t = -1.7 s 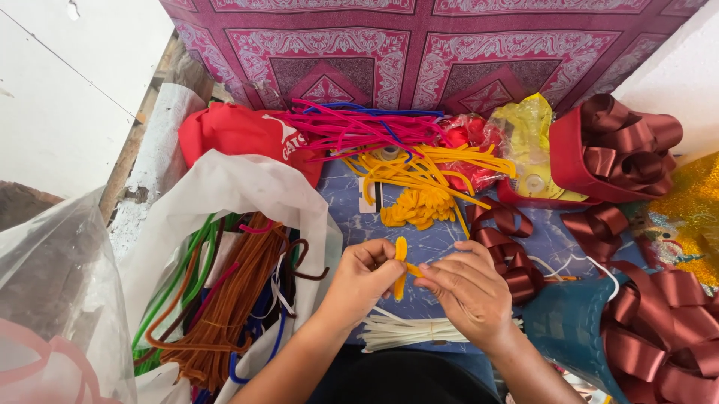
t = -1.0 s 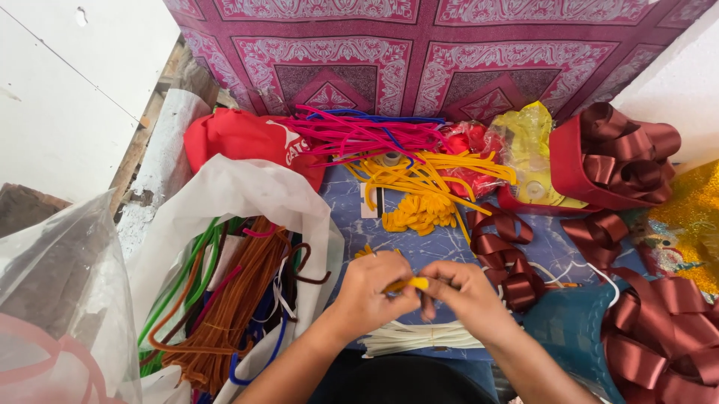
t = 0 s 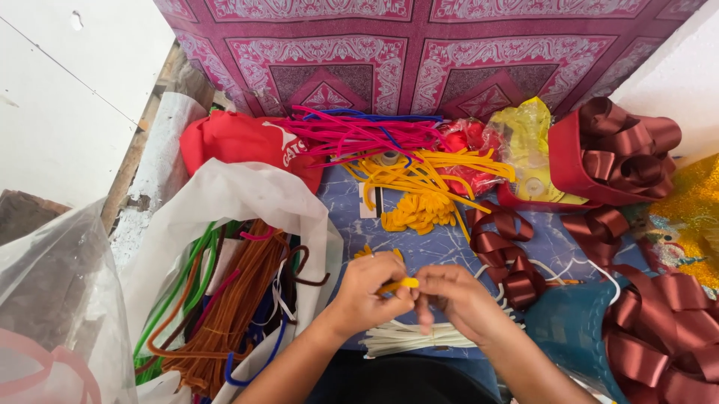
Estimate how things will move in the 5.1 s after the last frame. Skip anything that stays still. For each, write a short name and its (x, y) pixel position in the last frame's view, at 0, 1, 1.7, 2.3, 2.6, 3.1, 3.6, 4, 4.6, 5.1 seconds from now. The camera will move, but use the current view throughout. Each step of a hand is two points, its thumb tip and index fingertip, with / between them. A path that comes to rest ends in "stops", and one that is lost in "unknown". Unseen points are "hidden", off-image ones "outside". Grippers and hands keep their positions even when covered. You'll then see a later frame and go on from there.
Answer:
yellow pipe cleaner petal piece: (403, 284) (402, 246) (417, 255) (414, 262) (410, 266) (410, 285) (424, 269) (433, 283) (422, 274) (421, 269)
left hand: (403, 284)/(397, 286) (390, 246)/(395, 246) (412, 264)/(411, 269) (410, 272)/(399, 284) (418, 274)/(411, 288) (424, 301)/(408, 306) (427, 287)/(415, 291) (430, 294)/(405, 304) (425, 284)/(404, 298) (422, 276)/(413, 285)
right hand: (419, 283)/(418, 302) (417, 273)/(419, 255) (414, 278)/(416, 274) (429, 268)/(425, 256) (425, 271)/(425, 263) (414, 287)/(412, 285) (426, 263)/(426, 265) (425, 266)/(431, 283) (423, 277)/(423, 282) (429, 267)/(424, 265)

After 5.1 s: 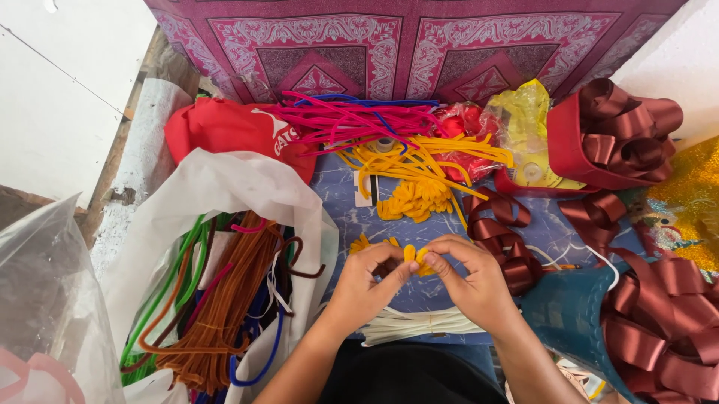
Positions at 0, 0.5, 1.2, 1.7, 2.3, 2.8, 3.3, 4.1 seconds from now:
yellow pipe cleaner petal piece: (418, 260) (417, 261) (420, 272) (411, 253) (410, 279) (406, 288) (416, 285) (399, 293)
left hand: (420, 268)/(410, 277) (416, 262)/(410, 272) (433, 282)/(427, 290) (421, 257)/(425, 276) (421, 295)/(417, 309) (419, 298)/(423, 308) (423, 299)/(420, 308) (414, 305)/(414, 313)
right hand: (426, 258)/(421, 256) (428, 255)/(424, 261) (420, 262)/(423, 269) (432, 256)/(429, 256) (416, 281)/(412, 283) (400, 288)/(411, 299) (417, 264)/(412, 281) (399, 286)/(402, 291)

